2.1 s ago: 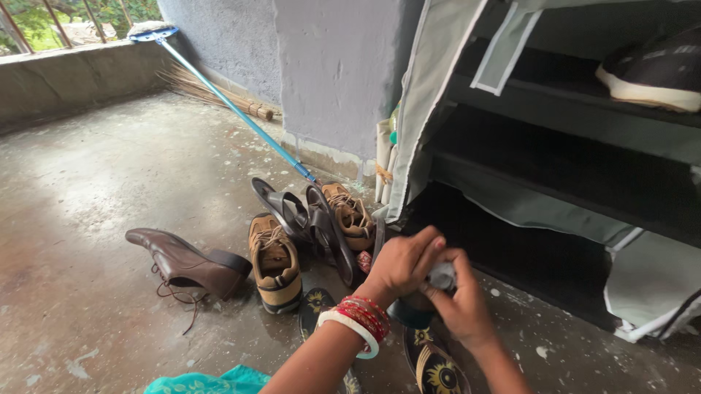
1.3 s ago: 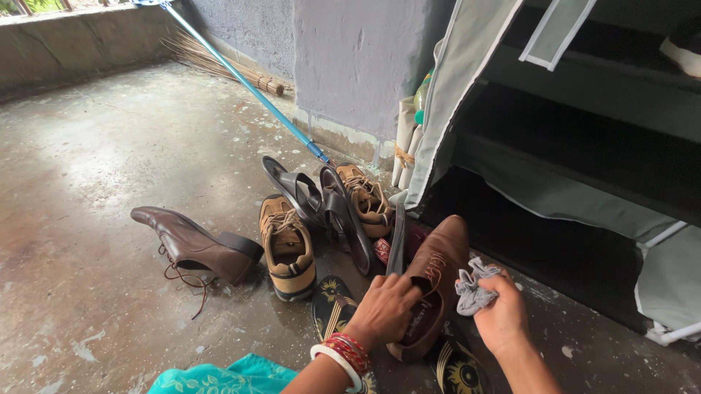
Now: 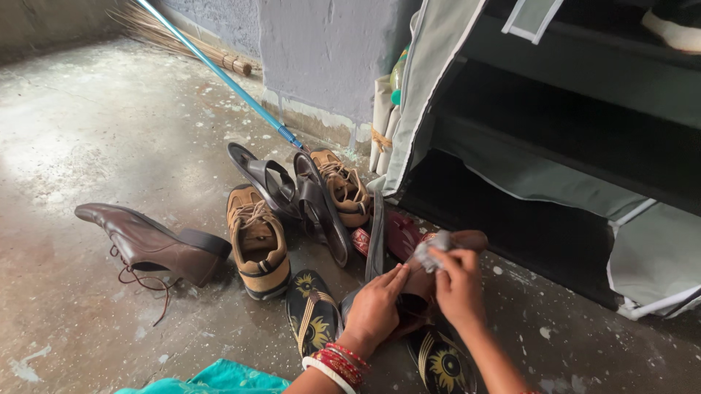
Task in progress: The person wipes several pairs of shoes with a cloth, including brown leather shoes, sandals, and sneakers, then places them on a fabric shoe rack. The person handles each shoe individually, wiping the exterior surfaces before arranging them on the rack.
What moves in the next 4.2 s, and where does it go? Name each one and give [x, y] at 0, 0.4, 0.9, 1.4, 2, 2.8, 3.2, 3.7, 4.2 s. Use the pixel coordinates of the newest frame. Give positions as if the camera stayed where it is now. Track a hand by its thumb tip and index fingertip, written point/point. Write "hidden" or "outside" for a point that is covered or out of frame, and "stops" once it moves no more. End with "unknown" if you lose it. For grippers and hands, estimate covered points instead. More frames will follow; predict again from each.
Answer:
grey cloth: [432, 251] [458, 258] [451, 253] [425, 250] [429, 242] [480, 238] [459, 238] [453, 258] [455, 291]
brown leather shoe: [421, 285] [425, 276] [425, 277] [432, 279] [432, 278] [433, 266] [436, 272] [433, 281] [437, 272]
left hand: [389, 298]/[407, 265] [390, 299]/[407, 264] [389, 297]/[407, 263] [444, 317]/[422, 258] [433, 320]/[423, 252] [431, 318]/[424, 251] [431, 318]/[424, 251] [437, 328]/[420, 247] [435, 328]/[422, 244]
right hand: [441, 268]/[433, 251] [452, 272]/[454, 264] [450, 268]/[452, 256] [435, 263]/[433, 253] [445, 249]/[431, 235] [476, 240]/[480, 226] [460, 249]/[461, 235] [456, 273]/[454, 260] [454, 296]/[450, 282]

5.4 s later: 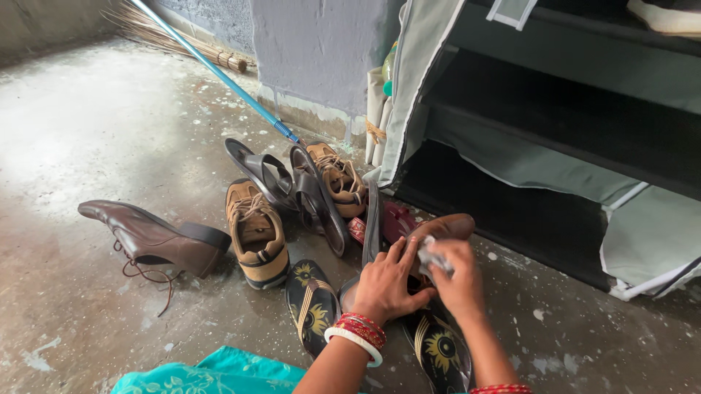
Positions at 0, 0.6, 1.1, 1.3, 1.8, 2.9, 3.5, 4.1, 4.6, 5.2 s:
grey cloth: [432, 256] [449, 275] [452, 272] [445, 236] [427, 229] [443, 285] [449, 273] [562, 196] [674, 100] outside
brown leather shoe: [422, 254] [429, 256] [429, 253] [425, 254] [422, 256] [419, 265] [422, 258] [504, 147] [590, 64] outside
left hand: [430, 293]/[411, 234] [424, 291]/[412, 234] [424, 288]/[411, 233] [424, 288]/[411, 233] [424, 288]/[411, 234] [385, 291]/[379, 243] [387, 261]/[386, 256] [469, 161]/[453, 151] [657, 168]/[606, 62] outside
right hand: [432, 267]/[434, 251] [445, 274]/[449, 267] [450, 268]/[454, 266] [443, 246]/[447, 236] [434, 241]/[430, 231] [441, 279]/[438, 276] [446, 279]/[448, 264] [514, 207]/[560, 172] [650, 97]/[657, 89] [638, 117]/outside

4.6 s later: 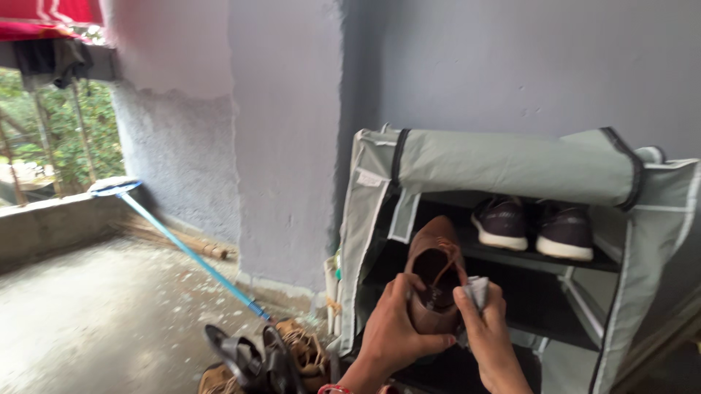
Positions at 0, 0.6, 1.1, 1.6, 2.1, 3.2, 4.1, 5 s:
grey cloth: [475, 293] [492, 288] [475, 233] [468, 217] [465, 221] [397, 304] outside outside
brown leather shoe: [435, 271] [462, 238] [459, 207] [452, 212] [450, 215] stops
left hand: [449, 344]/[417, 287] [497, 276]/[449, 245] [463, 224]/[442, 211] [456, 222]/[450, 223] [455, 223]/[454, 226] [399, 313]/[397, 292] outside/[314, 378] outside
right hand: [460, 294]/[469, 285] [455, 307]/[481, 249] [454, 250]/[477, 216] [456, 231]/[475, 204] [455, 233]/[474, 203] [399, 323]/[394, 279] outside/[316, 387] outside

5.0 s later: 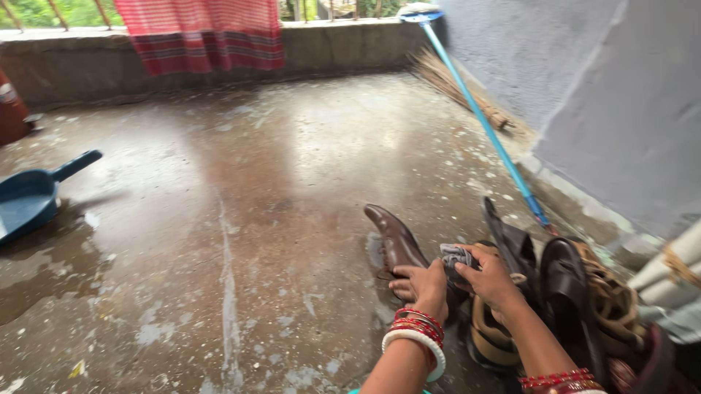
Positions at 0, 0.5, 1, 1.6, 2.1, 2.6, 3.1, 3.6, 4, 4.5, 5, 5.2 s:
grey cloth: [457, 260] [451, 262] [500, 242] [700, 381] outside outside outside outside outside outside outside [683, 385]
brown leather shoe: [403, 252] [406, 246] [443, 216] [647, 368] outside outside outside outside outside outside stops
left hand: [441, 262]/[394, 272] [437, 266]/[416, 269] [473, 253]/[459, 245] outside outside outside outside outside outside outside stops
right hand: [456, 266]/[451, 251] [453, 267]/[447, 253] [502, 247]/[498, 228] [690, 382]/[691, 360] outside outside outside outside outside/[664, 388] outside outside outside/[689, 386]

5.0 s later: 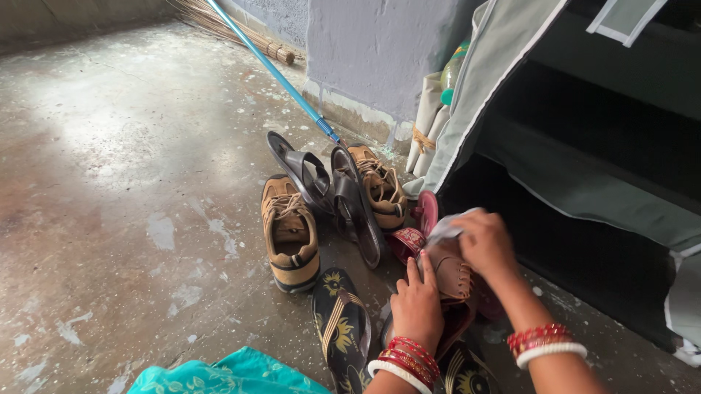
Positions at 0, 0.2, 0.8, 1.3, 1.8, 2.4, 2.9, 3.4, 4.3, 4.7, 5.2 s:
grey cloth: [446, 228] [437, 230] [480, 246] [470, 248] [445, 246] [444, 238] [454, 240] [469, 209] [493, 318] [510, 286] [501, 303]
brown leather shoe: [450, 276] [451, 279] [448, 270] [446, 271] [447, 276] [442, 282] [442, 275] [447, 268] [463, 285] [448, 297] [448, 297]
left hand: [425, 301]/[419, 251] [426, 301]/[419, 252] [425, 299]/[411, 246] [424, 300]/[412, 245] [425, 306]/[413, 248] [423, 303]/[412, 245] [422, 303]/[412, 246] [426, 304]/[413, 246] [457, 304]/[439, 239] [502, 291]/[488, 271] [496, 282]/[506, 311]
right hand: [464, 232]/[453, 223] [447, 234]/[440, 229] [484, 257]/[483, 249] [478, 257]/[477, 252] [446, 247]/[439, 243] [431, 243]/[424, 237] [440, 245]/[431, 238] [476, 211]/[471, 196] [497, 292]/[487, 301] [538, 285]/[524, 262] [499, 301]/[491, 281]

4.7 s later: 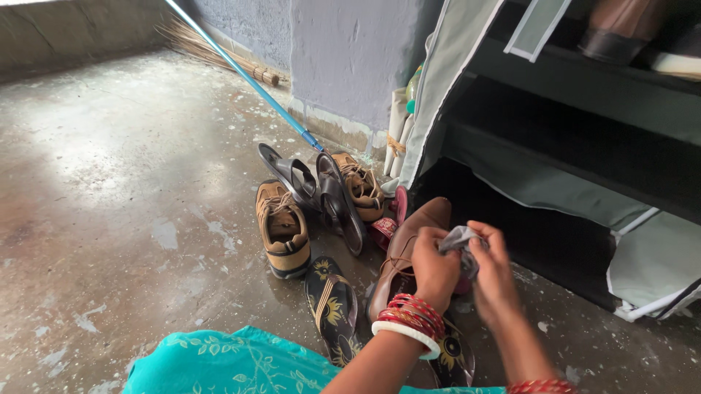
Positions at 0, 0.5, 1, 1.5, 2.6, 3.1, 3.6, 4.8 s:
grey cloth: [460, 245] [454, 258] [466, 279] [499, 217] [449, 242] [447, 238] [449, 239] [455, 254]
brown leather shoe: [405, 254] [405, 254] [412, 253] [459, 241] [421, 258] [420, 258] [423, 260] [427, 257]
left hand: [455, 250]/[445, 237] [445, 238]/[457, 263] [404, 316]/[399, 317] [474, 193]/[450, 205] [419, 196]/[411, 211] [416, 196]/[409, 210] [422, 192]/[413, 212] [427, 194]/[419, 204]
right hand: [478, 240]/[469, 225] [453, 258]/[448, 245] [471, 271]/[461, 262] [504, 214]/[494, 200] [454, 250]/[448, 243] [457, 250]/[445, 238] [458, 244]/[443, 236] [459, 252]/[449, 249]

